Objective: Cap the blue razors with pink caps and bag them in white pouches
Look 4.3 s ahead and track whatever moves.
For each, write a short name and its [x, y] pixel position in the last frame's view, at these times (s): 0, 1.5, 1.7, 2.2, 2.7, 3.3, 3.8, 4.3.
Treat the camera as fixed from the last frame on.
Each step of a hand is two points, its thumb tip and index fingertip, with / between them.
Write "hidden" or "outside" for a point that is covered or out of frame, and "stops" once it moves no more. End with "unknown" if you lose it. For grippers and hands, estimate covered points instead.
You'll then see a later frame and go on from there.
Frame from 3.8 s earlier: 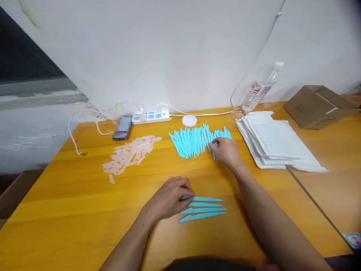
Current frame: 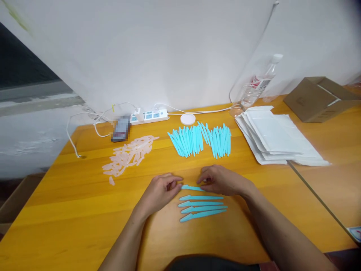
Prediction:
blue razor: hidden [190, 159] [191, 166] [191, 168] [195, 176] [201, 191] stops
translucent pink cap: [184, 187] [184, 196] [184, 196] [184, 196] [184, 196] [184, 196] hidden hidden
translucent pink cap: hidden hidden hidden [168, 167] [184, 178] [185, 192] stops
left hand: [181, 186]/[184, 187] [152, 150]/[152, 151] [153, 153]/[155, 152] [166, 167]/[166, 168] [182, 177]/[183, 181] [179, 179]/[181, 182] [168, 170]/[169, 172] [149, 151]/[150, 150]
right hand: [205, 188]/[201, 191] [196, 164]/[195, 163] [197, 171]/[195, 171] [198, 171]/[196, 172] [198, 176]/[201, 180] [198, 159]/[201, 164] [181, 146]/[183, 146] [182, 144]/[184, 147]

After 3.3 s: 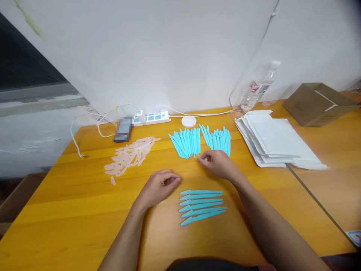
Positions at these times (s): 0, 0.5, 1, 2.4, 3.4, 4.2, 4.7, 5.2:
blue razor: hidden hidden hidden hidden [201, 150] [190, 169] [190, 169] [194, 172]
translucent pink cap: hidden hidden hidden hidden hidden [147, 155] [170, 170] [181, 174]
left hand: [180, 180]/[181, 183] [169, 171]/[170, 173] [150, 152]/[151, 151] [148, 155]/[148, 151] [144, 158]/[147, 158] [151, 160]/[151, 160] [171, 170]/[171, 169] [182, 174]/[182, 174]
right hand: [199, 160]/[202, 166] [182, 148]/[184, 148] [183, 146]/[185, 149] [203, 148]/[204, 151] [201, 149]/[203, 152] [196, 170]/[196, 171] [197, 169]/[198, 171] [199, 172]/[200, 176]

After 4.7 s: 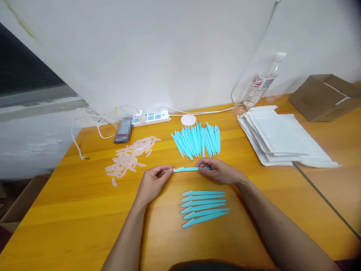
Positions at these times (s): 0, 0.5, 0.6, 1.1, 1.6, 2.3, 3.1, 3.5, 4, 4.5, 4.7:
blue razor: [192, 169] [195, 172] [198, 179] [201, 191] stops
blue razor: hidden hidden hidden hidden [194, 148] [193, 166] [192, 167] [190, 172] [201, 183] [202, 187] [202, 187]
translucent pink cap: [171, 171] [182, 174] [186, 180] [185, 189] [185, 189] [185, 189] [185, 189] [185, 189] hidden hidden hidden
translucent pink cap: hidden hidden hidden hidden hidden [170, 170] [173, 171] [176, 177] [187, 183] stops
left hand: [172, 170]/[172, 170] [183, 175]/[184, 175] [187, 181]/[189, 181] [148, 169]/[153, 164] [145, 168]/[147, 167] [171, 173]/[169, 171] [174, 175]/[173, 174] [180, 178]/[181, 177] [185, 181]/[189, 179] [180, 183]/[182, 176] [167, 169]/[168, 167]
right hand: [198, 170]/[199, 172] [200, 172]/[201, 176] [204, 178]/[206, 182] [203, 158]/[206, 164] [192, 146]/[194, 149] [200, 166]/[199, 172] [198, 168]/[199, 175] [195, 173]/[198, 181] [206, 181]/[202, 183] [205, 166]/[207, 169] [200, 151]/[206, 156]

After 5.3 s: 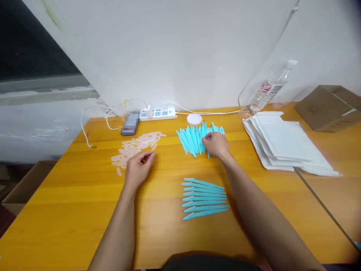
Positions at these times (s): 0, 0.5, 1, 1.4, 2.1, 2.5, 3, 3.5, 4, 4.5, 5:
blue razor: [205, 142] [195, 166] [196, 165] [196, 164] [202, 175] [200, 177] [200, 175] stops
translucent pink cap: hidden hidden [177, 162] [179, 163] [191, 174] stops
left hand: [154, 155]/[154, 155] [161, 152]/[163, 150] [175, 167]/[175, 165] [175, 168]/[175, 166] [187, 176]/[189, 171] [187, 185]/[190, 173] [188, 184]/[189, 171] [190, 196]/[193, 169] [190, 194]/[193, 169] [189, 190]/[191, 168] [189, 188]/[190, 167]
right hand: [205, 139]/[204, 142] [201, 165]/[205, 168] [204, 163]/[206, 166] [205, 162]/[207, 166] [208, 174]/[206, 174] [201, 181]/[196, 176] [202, 183]/[196, 173] [204, 193]/[195, 169] [204, 189]/[196, 171] stops

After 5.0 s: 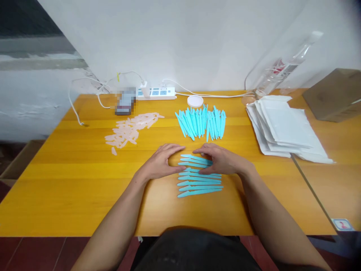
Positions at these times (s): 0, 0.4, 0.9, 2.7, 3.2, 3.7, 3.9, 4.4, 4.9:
blue razor: [197, 158] [197, 158] [197, 158] [197, 158] [197, 158] [197, 158] [197, 158] [205, 160] [183, 142]
white padded pouch: [285, 126] [285, 126] [285, 126] [299, 160] [234, 173] [245, 209] [233, 204] [262, 179] [240, 168]
left hand: [185, 169]/[187, 149] [185, 167]/[187, 148] [185, 165]/[187, 148] [234, 207]/[226, 160] [206, 195]/[209, 177] [228, 201]/[223, 179] [220, 197]/[213, 184] [205, 159]/[207, 161] [179, 135]/[164, 117]
right hand: [200, 172]/[193, 154] [201, 173]/[193, 151] [201, 173]/[192, 151] [300, 177]/[280, 174] [232, 204]/[221, 203] [234, 215]/[235, 181] [223, 216]/[222, 179] [245, 185]/[242, 161] [224, 175]/[220, 152]

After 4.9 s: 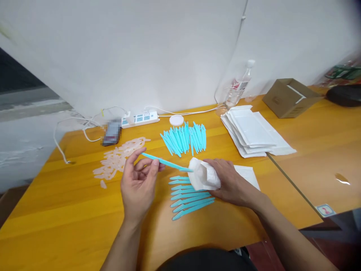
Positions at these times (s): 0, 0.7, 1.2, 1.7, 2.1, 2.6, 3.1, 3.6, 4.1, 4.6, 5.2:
blue razor: [191, 191] [191, 191] [191, 191] [191, 191] [191, 191] [191, 191] [191, 191] [191, 191] [191, 191] [197, 190] [181, 169]
blue razor: [190, 187] [190, 187] [190, 187] [190, 187] [190, 187] [190, 187] [190, 187] [191, 178] [188, 173] hidden hidden
blue razor: [186, 182] [186, 182] [186, 182] [192, 183] [191, 183] [147, 165] [196, 170] hidden hidden hidden hidden
blue razor: [186, 178] [195, 180] [163, 165] hidden hidden hidden hidden hidden hidden hidden hidden
white padded pouch: [224, 177] [219, 164] [210, 168] [214, 164] [215, 166] [212, 169] [212, 169] [220, 164] [212, 170] [215, 167] [212, 171]
left hand: [157, 161]/[143, 147] [192, 179]/[195, 179] [153, 165]/[143, 154] [189, 183]/[191, 181] [191, 184]/[192, 182] [143, 166]/[125, 151] [183, 174]/[187, 167] [183, 182]/[186, 179] [190, 177]/[190, 162] [194, 190]/[197, 190] [170, 171]/[167, 160]
right hand: [211, 187]/[202, 165] [211, 171]/[203, 153] [203, 179]/[191, 161] [208, 174]/[199, 155] [210, 177]/[201, 158] [209, 182]/[198, 162] [204, 179]/[196, 164] [213, 174]/[206, 156] [202, 183]/[193, 167] [209, 177]/[199, 157] [204, 183]/[192, 165]

